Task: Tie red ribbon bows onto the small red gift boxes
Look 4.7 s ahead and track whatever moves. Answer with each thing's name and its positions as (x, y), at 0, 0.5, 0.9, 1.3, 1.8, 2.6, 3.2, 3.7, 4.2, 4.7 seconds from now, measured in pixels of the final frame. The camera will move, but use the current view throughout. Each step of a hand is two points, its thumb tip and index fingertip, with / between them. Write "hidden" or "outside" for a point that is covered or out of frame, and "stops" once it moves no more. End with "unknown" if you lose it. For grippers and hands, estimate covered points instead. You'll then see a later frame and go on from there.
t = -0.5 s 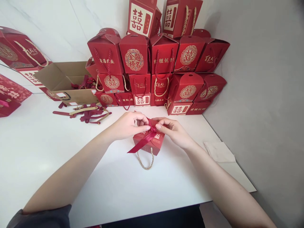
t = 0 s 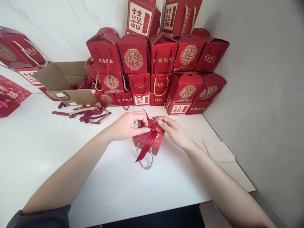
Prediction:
left hand: (150, 130)/(145, 130) (149, 131)/(148, 134) (148, 129)/(143, 129) (143, 130)/(136, 132) (147, 138)/(150, 131) (135, 128)/(141, 133) (139, 127)/(145, 129) (147, 124)/(141, 129) (148, 127)/(139, 133) (151, 139)/(138, 131)
right hand: (158, 121)/(154, 124) (153, 131)/(153, 131) (160, 127)/(161, 129) (166, 128)/(168, 130) (161, 128)/(162, 131) (162, 131)/(165, 136) (163, 125)/(168, 134) (163, 130)/(166, 127) (163, 130)/(168, 129) (173, 125)/(173, 130)

